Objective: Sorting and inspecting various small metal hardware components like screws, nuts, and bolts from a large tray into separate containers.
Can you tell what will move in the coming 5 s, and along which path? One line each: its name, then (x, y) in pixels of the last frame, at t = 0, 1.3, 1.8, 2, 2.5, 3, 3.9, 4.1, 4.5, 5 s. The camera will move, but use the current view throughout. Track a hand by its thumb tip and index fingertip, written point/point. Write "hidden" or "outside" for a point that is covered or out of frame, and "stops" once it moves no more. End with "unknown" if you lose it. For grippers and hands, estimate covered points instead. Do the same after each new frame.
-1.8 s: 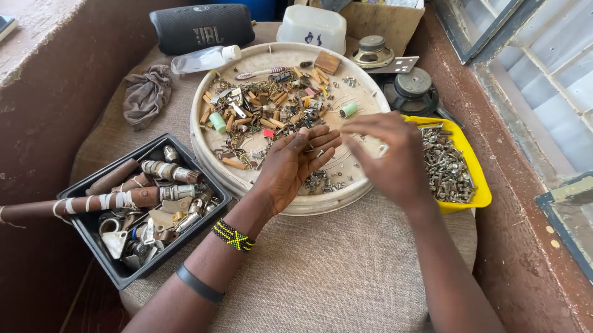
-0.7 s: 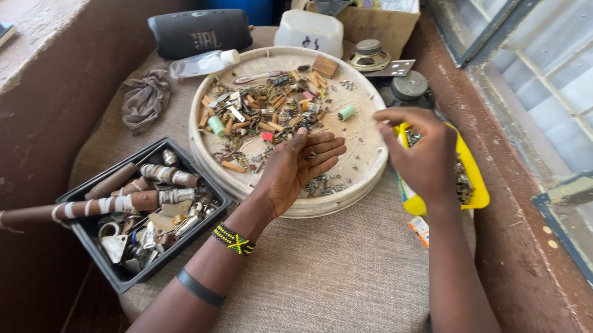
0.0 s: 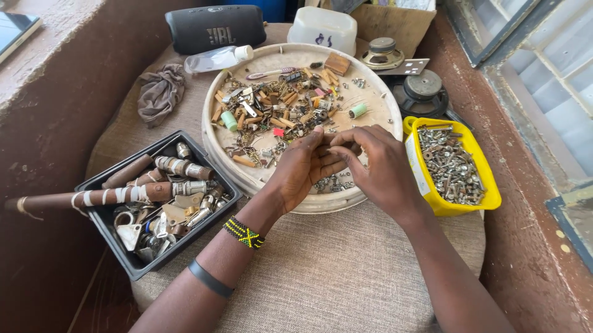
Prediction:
tangled clump of small chain and screws: (241, 149) (241, 149) (241, 149) (241, 149) (241, 149) (244, 153) (297, 124) (297, 131) (297, 128) (312, 117)
left hand: (322, 126)/(346, 135) (334, 131)/(358, 142) (336, 134)/(361, 144) (337, 135)/(363, 147) (407, 220)/(415, 221) (382, 186)/(390, 191) (274, 112)/(302, 105) (281, 116)/(301, 108) (282, 119)/(303, 110) (296, 116)/(304, 111)
right hand: (331, 147)/(334, 143) (341, 147)/(336, 139) (438, 112)/(437, 106) (464, 119)/(467, 113) (244, 156)/(227, 138) (246, 153)/(236, 149) (304, 123)/(301, 112) (300, 126)/(298, 113) (301, 117)/(301, 107) (319, 106)/(320, 93)

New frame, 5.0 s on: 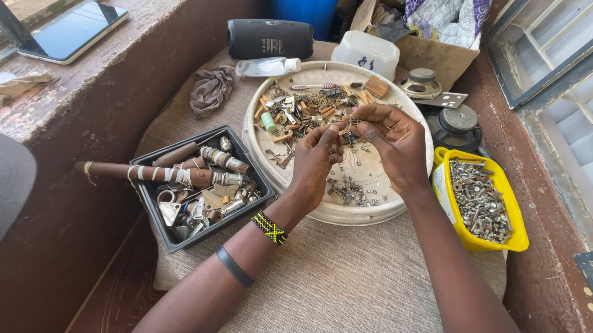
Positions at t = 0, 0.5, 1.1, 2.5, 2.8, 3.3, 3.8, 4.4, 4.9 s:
tangled clump of small chain and screws: (347, 132) (348, 134) (343, 136) hidden (335, 147) (339, 145) (345, 136) (344, 137) (339, 139)
left hand: (333, 129)/(341, 126) (347, 120)/(348, 121) (346, 118)/(346, 118) (328, 134)/(341, 129) (329, 132)/(350, 128) (329, 135)/(347, 132) (334, 135)/(355, 135) (336, 136)/(354, 137) (334, 141)/(348, 136)
right hand: (358, 123)/(361, 111) (349, 128)/(352, 115) (341, 131)/(352, 120) (313, 143)/(304, 134) (356, 145)/(351, 133) (345, 149)/(341, 141) (356, 136)/(359, 127) (347, 137)/(355, 130) (266, 146)/(261, 140)

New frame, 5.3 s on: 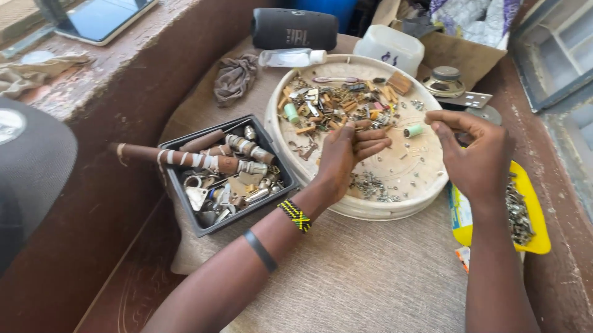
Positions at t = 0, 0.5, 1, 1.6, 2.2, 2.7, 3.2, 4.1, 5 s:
tangled clump of small chain and screws: (357, 134) (372, 131) (382, 137) (381, 136) (380, 136) (399, 128) (393, 131) (400, 138) (399, 142)
left hand: (354, 128)/(373, 123) (364, 123)/(385, 127) (367, 125)/(389, 136) (361, 131)/(372, 103) (372, 124)/(389, 120) (388, 127)/(402, 114) (394, 129)/(392, 126) (397, 135)/(400, 131) (391, 141)/(393, 139)
right hand: (435, 123)/(430, 113) (399, 140)/(393, 124) (395, 137)/(391, 129) (327, 136)/(323, 128) (386, 142)/(387, 126) (402, 134)/(408, 125) (393, 138)/(400, 131) (396, 146)/(404, 139) (394, 149)/(405, 139)

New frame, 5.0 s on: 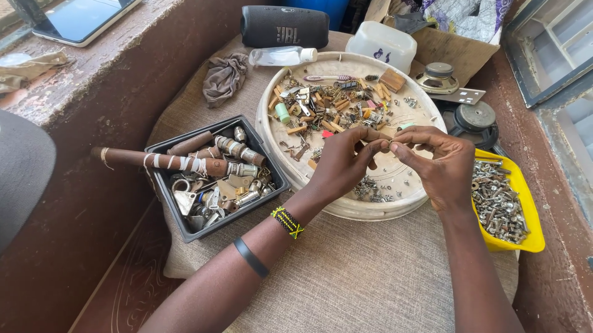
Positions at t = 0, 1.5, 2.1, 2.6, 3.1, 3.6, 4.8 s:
flat silver metal strip: (304, 108) (304, 108) (324, 101) (341, 95) (370, 120) (385, 121) (259, 181)
left hand: (382, 141)/(384, 139) (386, 155)/(392, 162) (372, 160)/(366, 169) (361, 135)/(368, 143) (375, 129)/(376, 122) (373, 126)/(379, 123) (360, 174)/(360, 167)
right hand: (385, 149)/(396, 139) (362, 129)/(360, 108) (304, 114)/(304, 110) (341, 112)/(346, 101) (374, 142)/(383, 136) (395, 133)/(400, 129) (367, 150)/(360, 131)

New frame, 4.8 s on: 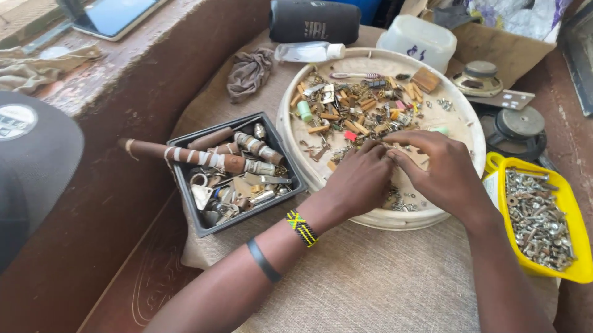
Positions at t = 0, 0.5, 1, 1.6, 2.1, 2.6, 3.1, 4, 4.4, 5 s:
mint green thread spool: (304, 111) (304, 111) (307, 118) (310, 126) stops
left hand: (382, 180)/(383, 173) (347, 129)/(356, 105) (362, 112)/(346, 93) (392, 176)/(389, 150) (337, 146)/(346, 127) (341, 166)/(353, 161) (335, 155)/(344, 155) (345, 154)/(351, 148) (356, 147)/(357, 142) (376, 144)/(378, 139)
right hand: (391, 156)/(385, 135) (384, 169)/(378, 145) (389, 165)/(382, 151) (400, 144)/(395, 126) (401, 151)/(389, 143) (379, 178)/(372, 173) (369, 167)/(360, 164) (373, 166)/(369, 159) (384, 149)/(384, 151) (519, 157)/(516, 148)

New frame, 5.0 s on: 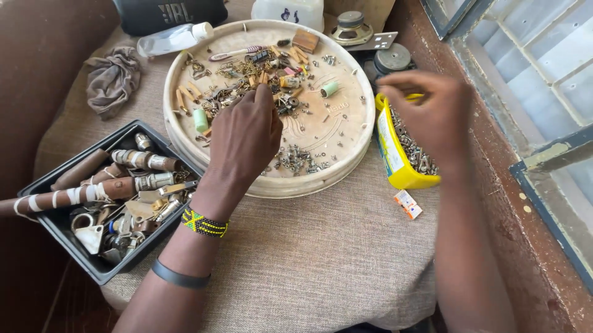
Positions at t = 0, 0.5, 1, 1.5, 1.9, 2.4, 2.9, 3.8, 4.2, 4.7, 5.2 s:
left hand: (267, 115)/(268, 110) (286, 100)/(281, 106) (305, 108)/(303, 119) (283, 119)/(288, 123) (256, 100)/(260, 99) (258, 111)/(263, 101) (254, 109)/(261, 104) (269, 120)/(276, 116) (259, 114)/(261, 113) (230, 91)/(233, 103) (215, 103)/(222, 98)
right hand: (387, 89)/(382, 82) (343, 98)/(341, 82) (310, 117)/(314, 105) (424, 86)/(421, 78) (318, 118)/(308, 112) (308, 126)/(302, 123) (302, 130)/(299, 128) (310, 129)/(307, 127) (335, 109)/(339, 106) (439, 74)/(439, 69) (259, 138)/(255, 135)

